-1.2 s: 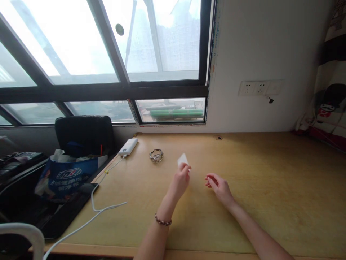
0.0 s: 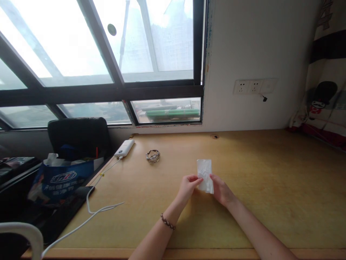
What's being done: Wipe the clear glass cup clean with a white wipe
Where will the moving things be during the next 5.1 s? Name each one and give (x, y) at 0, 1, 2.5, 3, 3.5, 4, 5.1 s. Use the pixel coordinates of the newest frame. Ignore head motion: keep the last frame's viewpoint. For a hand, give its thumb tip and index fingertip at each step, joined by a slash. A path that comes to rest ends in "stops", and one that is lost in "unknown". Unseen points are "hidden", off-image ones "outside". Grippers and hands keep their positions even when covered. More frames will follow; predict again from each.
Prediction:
white wipe: (205, 176) (205, 184) (205, 179) (203, 181) (202, 180) (205, 184) (217, 174)
left hand: (203, 179)/(204, 180) (207, 186)/(208, 175) (199, 182)/(199, 177) (196, 173)/(195, 177) (194, 173)/(193, 177) (195, 174)/(195, 180) (153, 155)/(153, 159)
right hand: (210, 175)/(203, 173) (206, 179)/(209, 179) (216, 171)/(216, 178) (215, 172)/(213, 175) (219, 169)/(217, 172) (217, 170)/(215, 174) (222, 169)/(225, 175)

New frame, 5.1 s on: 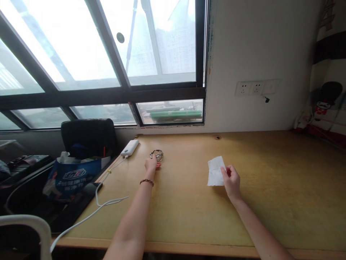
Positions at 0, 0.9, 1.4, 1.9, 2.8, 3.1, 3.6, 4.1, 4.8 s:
white wipe: (216, 171) (212, 178) (212, 183) (215, 181) (214, 185) (212, 187) (214, 186) stops
clear glass cup: (157, 156) (201, 169) (208, 176) (207, 176) (207, 177) (207, 180) (207, 174) stops
left hand: (156, 154)/(156, 158) (205, 175)/(200, 174) (210, 186)/(205, 180) unknown
right hand: (222, 168)/(225, 174) (215, 170)/(211, 171) (211, 176)/(212, 179) (213, 173)/(213, 175) (211, 173)/(211, 181) (208, 177)/(209, 179) (214, 172)/(213, 182) stops

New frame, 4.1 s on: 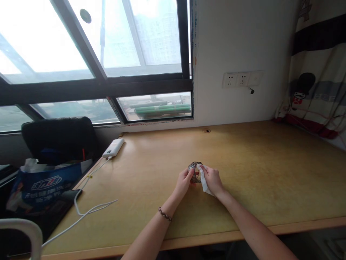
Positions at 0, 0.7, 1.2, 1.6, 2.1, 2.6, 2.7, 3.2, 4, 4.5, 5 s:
white wipe: (204, 180) (204, 181) (206, 178) (202, 175) (208, 178) (207, 172) (208, 172) (205, 172) (207, 172) (203, 176) (201, 179)
left hand: (194, 170)/(197, 170) (199, 176)/(197, 170) (194, 173)/(196, 170) (199, 179)/(195, 163) (200, 182)/(202, 168) (199, 174)/(197, 166) (197, 172)/(198, 167) (196, 173)/(193, 164) (189, 169)/(190, 163) (189, 167)/(193, 165) (184, 165)/(194, 166)
right hand: (202, 166)/(201, 175) (201, 167)/(202, 176) (203, 167)/(203, 174) (202, 165)/(198, 165) (206, 161)/(194, 167) (210, 161)/(205, 162) (210, 162)/(206, 162) (203, 164)/(201, 161) (205, 164)/(203, 159) (198, 170)/(198, 163) unknown

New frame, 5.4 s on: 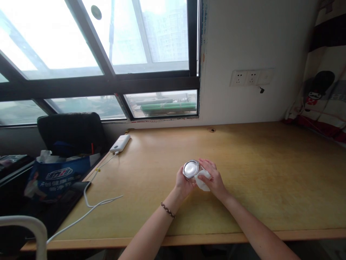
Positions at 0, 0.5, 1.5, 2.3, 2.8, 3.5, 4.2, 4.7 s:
white wipe: (203, 181) (211, 178) (196, 174) (198, 166) (198, 165) (197, 165) (204, 179) (201, 175)
right hand: (199, 176)/(198, 162) (215, 163)/(205, 162) (202, 171)/(196, 165) (200, 176)/(193, 170) (202, 172)/(196, 166) (197, 179)/(190, 172) (205, 166)/(201, 164) (203, 173)/(198, 167)

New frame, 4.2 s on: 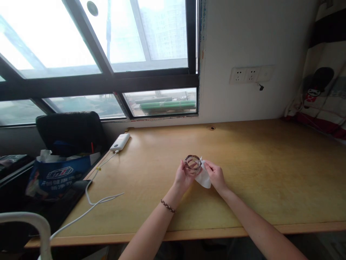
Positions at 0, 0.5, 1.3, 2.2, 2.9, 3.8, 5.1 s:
white wipe: (204, 176) (201, 172) (207, 169) (206, 171) (200, 160) (203, 162) (196, 159)
clear glass cup: (193, 165) (191, 164) (200, 163) (202, 168) (196, 169) (208, 166) (189, 157)
left hand: (184, 160)/(193, 159) (186, 160)/(192, 158) (194, 164)/(198, 160) (197, 167)/(198, 159) (201, 169)/(201, 167) (209, 178)/(207, 174) (185, 161)/(187, 161)
right hand: (205, 163)/(201, 161) (203, 170)/(198, 164) (212, 163)/(208, 156) (212, 162)/(204, 159) (202, 172)/(195, 167) (212, 158)/(202, 160) (201, 172)/(195, 162)

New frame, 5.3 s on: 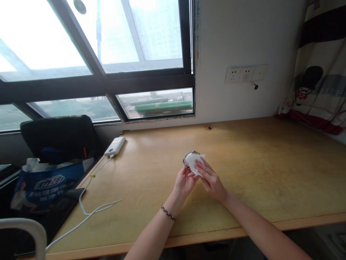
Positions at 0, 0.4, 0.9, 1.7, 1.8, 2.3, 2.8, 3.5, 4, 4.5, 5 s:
white wipe: (195, 162) (203, 161) (192, 166) (205, 171) (207, 171) (198, 170) (199, 172) (199, 167) (196, 166) (188, 174) (199, 167)
clear glass cup: (190, 160) (193, 162) (196, 160) (198, 166) (198, 167) (196, 164) (194, 173) (194, 174) (188, 169) (191, 169) (194, 169)
left hand: (187, 164)/(190, 162) (188, 163)/(192, 166) (192, 166)/(193, 162) (190, 164)/(194, 163) (191, 163)/(196, 163) (191, 163)/(198, 163) (189, 163)/(197, 168) (189, 164)/(201, 169) (183, 163)/(191, 163) unknown
right hand: (201, 175)/(195, 165) (207, 168)/(203, 157) (199, 178)/(190, 169) (209, 161)/(197, 160) (207, 162)/(199, 161) (198, 181)/(199, 168) (205, 170)/(199, 169) (210, 167)/(202, 163) (202, 175)/(194, 166) (198, 183)/(192, 169) (196, 179)/(194, 172)

